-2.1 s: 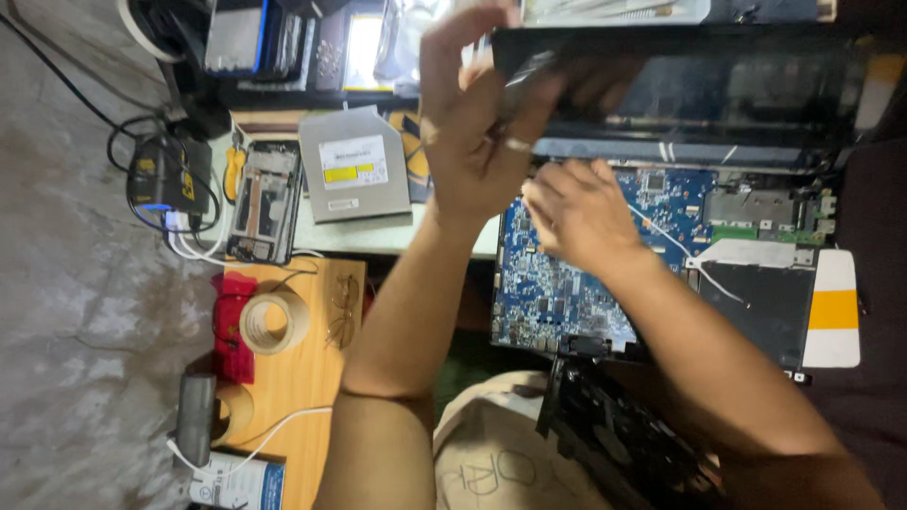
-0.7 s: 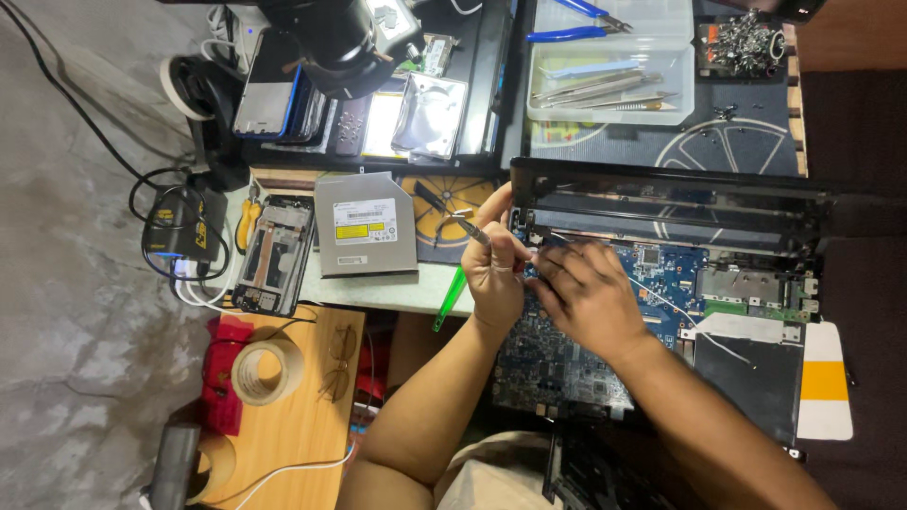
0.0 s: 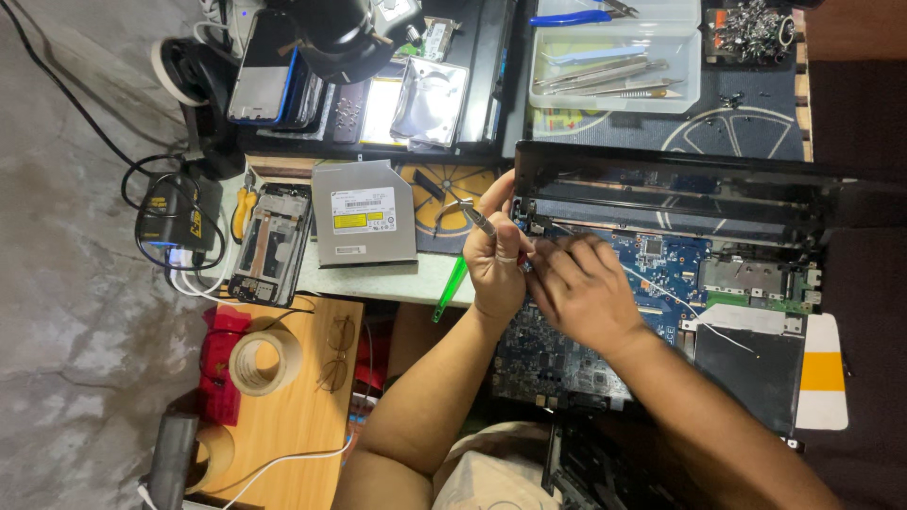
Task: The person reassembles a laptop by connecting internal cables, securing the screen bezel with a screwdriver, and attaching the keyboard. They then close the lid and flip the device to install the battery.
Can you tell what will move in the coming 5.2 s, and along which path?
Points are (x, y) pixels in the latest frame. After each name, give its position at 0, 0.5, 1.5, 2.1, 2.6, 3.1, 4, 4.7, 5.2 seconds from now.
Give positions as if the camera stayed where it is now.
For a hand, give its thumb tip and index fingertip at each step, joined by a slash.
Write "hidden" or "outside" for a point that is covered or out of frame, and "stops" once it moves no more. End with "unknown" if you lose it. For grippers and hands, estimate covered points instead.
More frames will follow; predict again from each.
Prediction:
black laptop: (663, 272) (673, 261) (667, 273) (675, 272) (681, 261) (669, 265) (673, 262) (668, 257) (657, 255)
thin white laptop cable: (663, 290) (669, 277) (678, 290) (689, 281) (689, 281) (689, 281) (689, 281) (657, 272) (613, 252)
left hand: (500, 231)/(526, 250) (503, 230)/(530, 234) (512, 231)/(526, 248) (511, 227)/(528, 243) (521, 224)/(531, 242) (523, 224)/(532, 244) (527, 225)/(536, 243) (516, 221)/(527, 236) (496, 221)/(520, 240)
right hand: (531, 276)/(536, 253) (533, 274)/(528, 256) (536, 268)/(536, 261) (545, 284)/(537, 260) (792, 247)/(800, 243) (788, 259)/(824, 244) (819, 274)/(825, 271) (653, 292)/(667, 272) (611, 248)/(620, 240)

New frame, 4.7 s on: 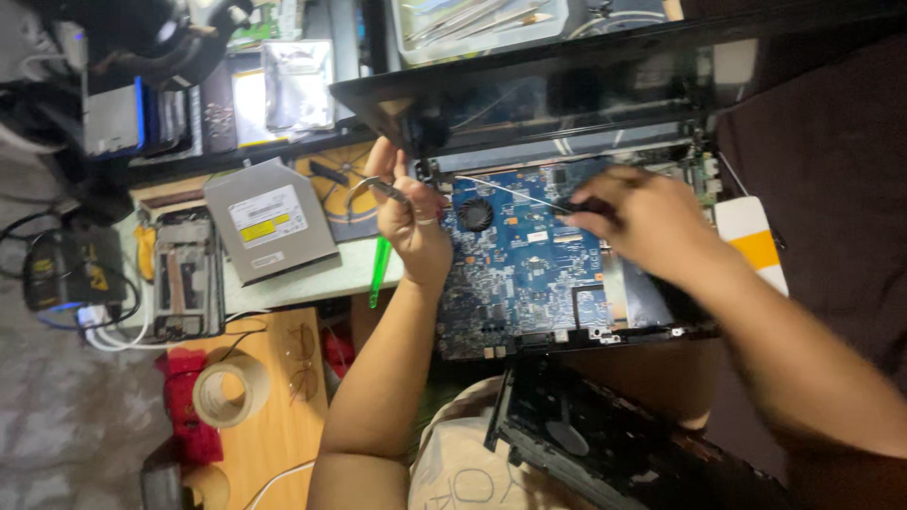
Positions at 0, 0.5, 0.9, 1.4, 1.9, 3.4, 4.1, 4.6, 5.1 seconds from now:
slim metal precision tool: (390, 191) (370, 197) (365, 200) (367, 199) (389, 188) (454, 174) stops
thin white laptop cable: (556, 207) (514, 197) (565, 226) (577, 233) (571, 178) (582, 178) (571, 180) (571, 176) (568, 165)
left hand: (414, 191)/(438, 203) (391, 197)/(430, 209) (382, 199)/(426, 207) (387, 200)/(430, 208) (417, 189)/(436, 196) (451, 177)/(444, 155) (453, 172)/(442, 162) (456, 169)/(444, 158) (453, 168)/(441, 169)
right hand: (572, 225)/(582, 202) (525, 193)/(530, 182) (464, 201)/(444, 180) (476, 209)/(448, 191) (469, 209)/(451, 194) (515, 211)/(498, 185) (658, 199)/(664, 191) (630, 186)/(638, 178) (621, 172)/(634, 170)

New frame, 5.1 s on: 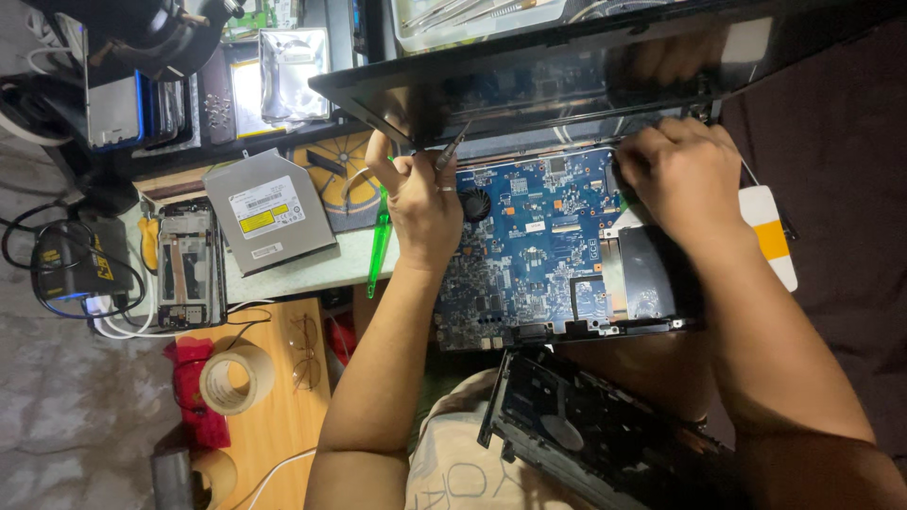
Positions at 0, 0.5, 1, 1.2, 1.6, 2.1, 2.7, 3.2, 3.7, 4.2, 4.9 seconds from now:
thin white laptop cable: (567, 152) (568, 147) (571, 161) (571, 164) (583, 163) (588, 156) (587, 136) (591, 129) (589, 129) (586, 138) (588, 144)
left hand: (447, 155)/(435, 155) (452, 165)/(448, 154) (451, 160)/(447, 142) (450, 164)/(448, 142) (448, 160)/(445, 143) (448, 162)/(448, 146) stops
right hand: (622, 159)/(635, 156) (638, 148)/(641, 139) (659, 198)/(663, 187) (649, 195)/(649, 185) (692, 196)/(692, 194) (670, 200)/(676, 200) (665, 173)/(669, 171) (662, 180)/(666, 172) (657, 181)/(671, 170) (654, 183)/(676, 173) (673, 185)/(677, 176)

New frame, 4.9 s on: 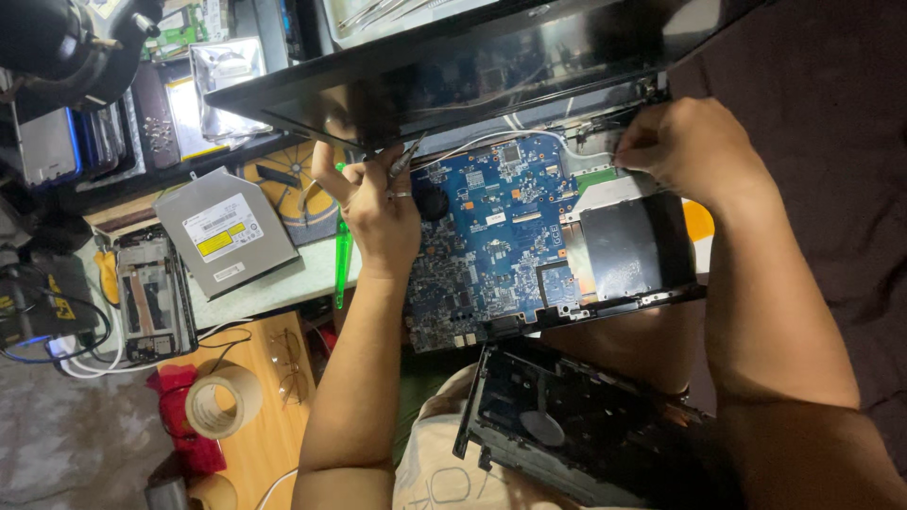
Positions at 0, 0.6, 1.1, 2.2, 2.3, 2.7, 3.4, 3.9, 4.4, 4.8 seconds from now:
black keyboard and palmrest panel: (590, 426) (590, 426) (590, 426) (578, 352) (592, 329) (625, 305) (604, 274) (561, 256) (571, 254) (562, 244)
slim metal precision tool: (400, 162) (401, 162) (401, 167) (395, 165) (395, 166) (393, 168) (357, 187) (331, 201) (337, 199) (336, 188)
thin white laptop cable: (527, 132) (524, 139) (513, 142) (510, 141) (510, 141) (510, 141) (510, 141) hidden hidden hidden
left hand: (396, 173)/(395, 153) (396, 171)/(393, 152) (395, 166)/(388, 156) (397, 169)/(387, 150) (396, 170)/(388, 151) (392, 169)/(387, 148) (347, 166)/(364, 150) (340, 172)/(351, 160) (344, 172)/(359, 159) (347, 167)/(361, 154)
right hand: (623, 163)/(626, 153) (600, 145)/(599, 133) (554, 173)/(549, 160) (543, 345)/(541, 335) (583, 310)/(562, 294) (579, 265)/(553, 224) (764, 203)/(761, 192) (684, 171)/(716, 157) (703, 165)/(707, 150) (706, 149)/(705, 139)

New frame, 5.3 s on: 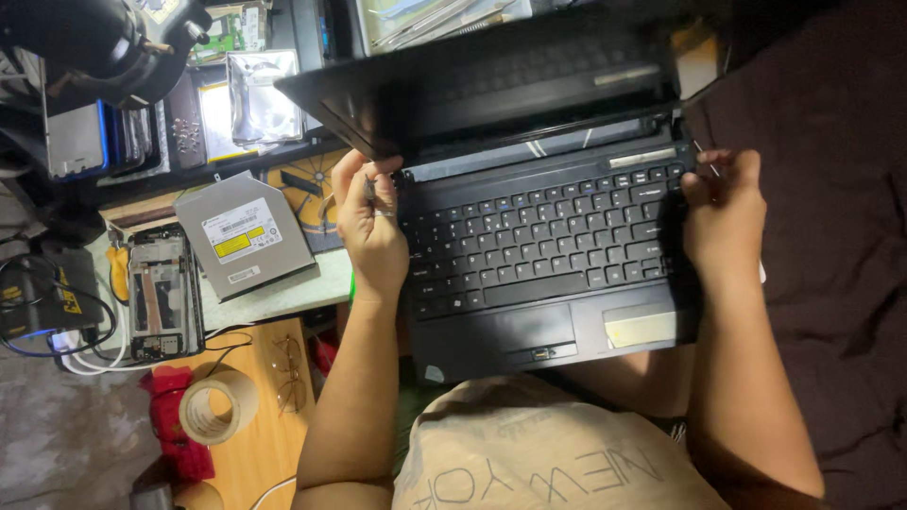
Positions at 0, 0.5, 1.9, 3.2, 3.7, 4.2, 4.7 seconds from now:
black laptop: (541, 170) (541, 168) (538, 171) (537, 191) (531, 175) (534, 185) (571, 161)
black keyboard and palmrest panel: (550, 262) (549, 259) (549, 260) (551, 269) (546, 260) (548, 267) (574, 241)
slim metal precision tool: (371, 191) (383, 211) (389, 199) (379, 227) (402, 228) (407, 229) (402, 245)
left hand: (382, 173)/(396, 162) (383, 185)/(393, 176) (385, 175)/(400, 164) (380, 198)/(386, 189) (404, 214)/(381, 190) (404, 207)/(388, 185) (381, 216)/(376, 203)
right hand: (689, 174)/(706, 163) (687, 178)/(705, 166) (671, 112)/(677, 119) (735, 92)/(736, 44) (752, 75)/(727, 65) (733, 97)/(699, 53) (775, 117)/(749, 94)

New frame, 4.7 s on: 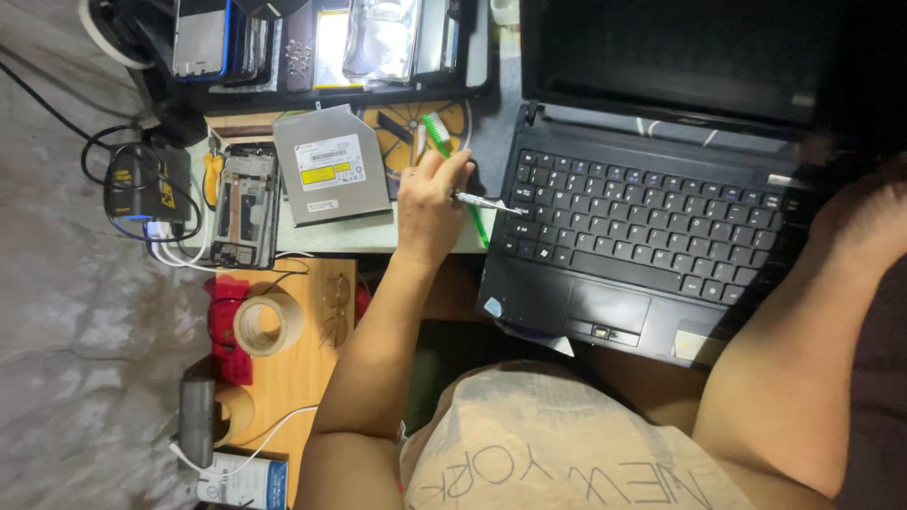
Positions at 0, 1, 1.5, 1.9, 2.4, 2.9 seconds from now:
slim metal precision tool: (482, 201) (515, 149) (523, 152) (515, 125) (523, 90) (523, 104)
left hand: (469, 167)/(467, 153) (490, 141)/(505, 110) (488, 147)/(502, 101) (495, 124)/(504, 96) (517, 106)/(509, 81) (518, 110)/(512, 84)
right hand: outside/(902, 120) outside (900, 103)/outside outside/(899, 117) outside (629, 171)/(654, 130)

